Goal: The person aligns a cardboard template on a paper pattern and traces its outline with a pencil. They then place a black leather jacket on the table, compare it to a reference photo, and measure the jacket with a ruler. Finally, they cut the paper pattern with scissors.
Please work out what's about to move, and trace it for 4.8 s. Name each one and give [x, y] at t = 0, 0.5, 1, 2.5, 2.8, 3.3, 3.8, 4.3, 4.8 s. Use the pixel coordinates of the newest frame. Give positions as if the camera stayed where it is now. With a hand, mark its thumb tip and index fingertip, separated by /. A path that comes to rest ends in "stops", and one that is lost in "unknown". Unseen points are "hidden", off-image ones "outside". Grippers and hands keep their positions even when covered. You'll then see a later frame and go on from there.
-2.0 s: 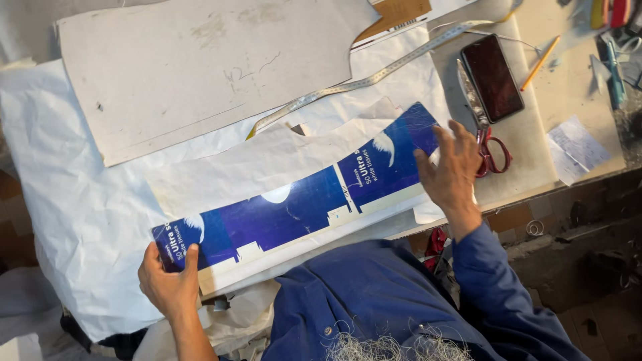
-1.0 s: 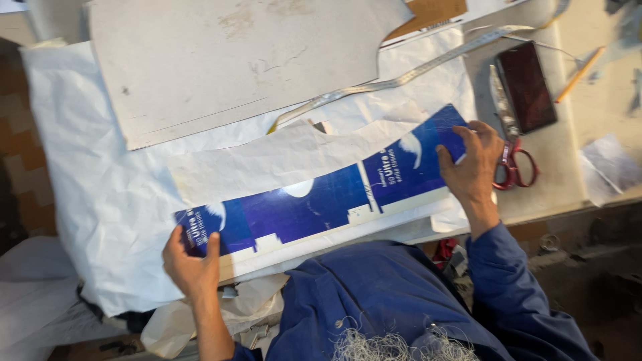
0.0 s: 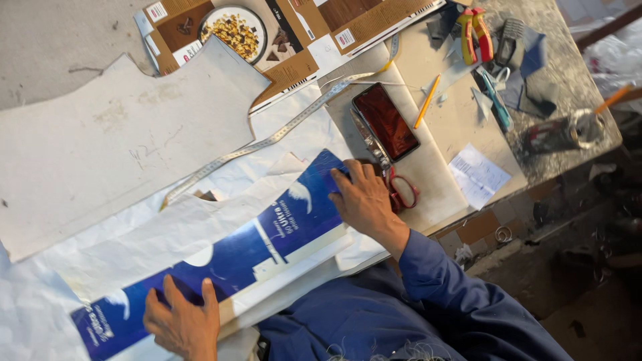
left hand: [207, 286]/[167, 280] [208, 293]/[173, 282] [206, 299]/[172, 287] [206, 300]/[171, 288] [205, 300]/[171, 288] [206, 300]/[171, 287] [209, 293]/[175, 281] [215, 288]/[181, 277] [208, 293]/[176, 280]
right hand: [331, 199]/[333, 170] [425, 160]/[399, 145] [410, 133]/[378, 118] [426, 161]/[399, 150] [423, 162]/[390, 144] [429, 155]/[402, 136] [439, 169]/[417, 162] [376, 213]/[369, 208] [311, 233]/[309, 213]

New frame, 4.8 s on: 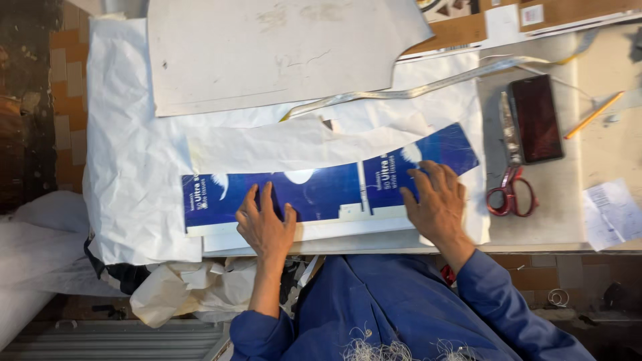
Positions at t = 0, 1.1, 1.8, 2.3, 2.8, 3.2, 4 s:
left hand: [286, 207]/[264, 184] [214, 218]/[190, 200] [208, 220]/[196, 205] [212, 223]/[192, 206] [212, 225]/[189, 208] [212, 219]/[193, 200] [210, 220]/[186, 201]
right hand: [403, 192]/[411, 171] [414, 196]/[438, 175] [426, 204]/[447, 188] [415, 198]/[439, 181] [414, 198]/[447, 177] [414, 198]/[442, 178] [419, 198]/[439, 184]

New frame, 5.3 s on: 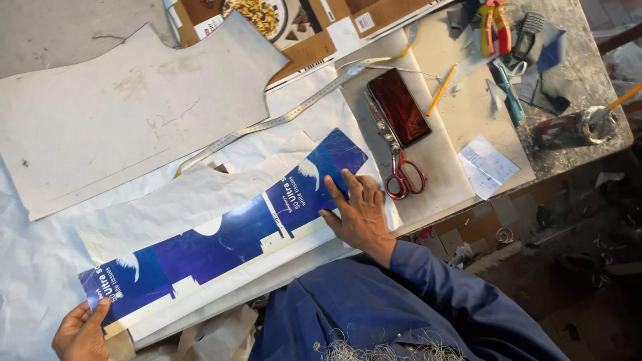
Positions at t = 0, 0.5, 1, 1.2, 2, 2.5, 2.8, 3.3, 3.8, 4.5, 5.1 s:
left hand: [105, 290]/[96, 292] [107, 286]/[90, 286] [94, 284]/[80, 282] [92, 284]/[73, 289] [115, 276]/[118, 268] [206, 253]/[174, 254] [202, 259]/[169, 259] [202, 264]/[169, 263] [202, 264]/[169, 264] [200, 250]/[165, 254] [205, 251]/[170, 254]
right hand: [324, 213]/[329, 179] [323, 213]/[327, 179] [323, 210]/[329, 183] [323, 210]/[327, 180] [323, 209]/[324, 173] [420, 124]/[412, 107] [404, 117]/[398, 100] [430, 76]/[429, 55] [413, 125]/[412, 112] [507, 74]/[503, 67] [415, 150]/[419, 105]

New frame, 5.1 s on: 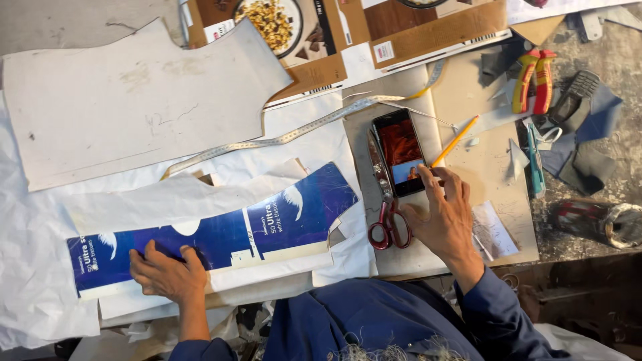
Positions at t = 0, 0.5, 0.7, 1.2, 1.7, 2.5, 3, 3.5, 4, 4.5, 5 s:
yellow pencil: [454, 141] [448, 157] [483, 157] [325, 183] [305, 180] [303, 180] [199, 216] [243, 229] [238, 224] [216, 219] [93, 238]
left hand: [187, 249]/[153, 246] [196, 231]/[168, 233] [186, 244]/[152, 240] [194, 239]/[162, 225] [209, 244]/[184, 221] [208, 244]/[185, 224] [198, 256]/[178, 236] [131, 261]/[94, 249] [121, 269]/[80, 255] [153, 266]/[125, 247] [149, 265]/[117, 246]
right hand: [405, 210]/[417, 167] [466, 159]/[462, 151] [473, 160]/[478, 166] [313, 180]/[312, 179] [288, 182]/[294, 181] [290, 179]/[296, 181] [192, 219]/[195, 213] [238, 225]/[239, 207] [237, 217]/[238, 211] [217, 217]/[222, 214] [118, 238]/[123, 227]

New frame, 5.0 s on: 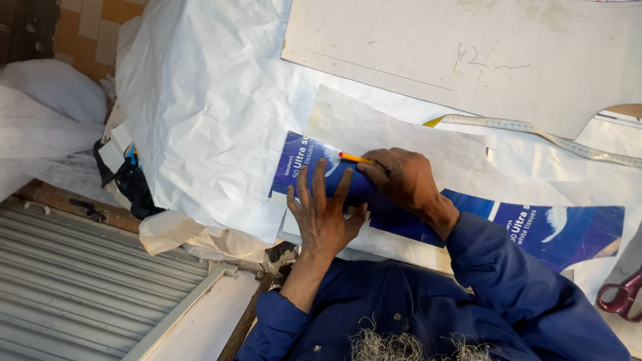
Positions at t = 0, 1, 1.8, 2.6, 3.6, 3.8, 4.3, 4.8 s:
yellow pencil: [359, 159] [475, 194] outside stops
black leather jacket: outside outside outside outside outside outside [506, 127] [492, 121]
left hand: [362, 206]/[349, 171] [361, 208]/[345, 176] [595, 180]/[587, 183] outside outside outside [360, 108]/[333, 81] [346, 103]/[321, 83]
right hand: [365, 167]/[368, 157] [457, 190]/[458, 180] outside outside outside outside [624, 191]/outside [605, 194]/[623, 180]

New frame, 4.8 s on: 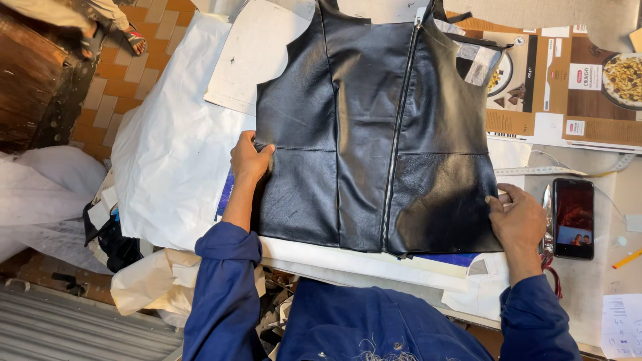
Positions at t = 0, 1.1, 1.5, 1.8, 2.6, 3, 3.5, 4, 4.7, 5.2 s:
black leather jacket: [369, 145] [386, 139] stops
printed reference photo of a black jacket: outside outside outside [626, 124] [430, 182] [429, 184] [431, 185] [416, 195] [440, 200] [444, 198]
left hand: [274, 148]/[255, 136] [342, 192]/[332, 168] [352, 206]/[339, 177] [353, 198]/[340, 173] [339, 209]/[340, 203] [340, 210]/[339, 203] [340, 210]/[340, 203] [330, 193]/[330, 180] [369, 186]/[358, 152] [376, 191]/[358, 154]
right hand: [489, 200]/[500, 187] [388, 203]/[389, 184] [611, 145]/[635, 125] [545, 141]/[549, 154] [464, 233]/[469, 221] [461, 234]/[467, 223] [461, 233]/[466, 222] [471, 234]/[476, 224] [487, 248]/[494, 238] [486, 248]/[493, 239]

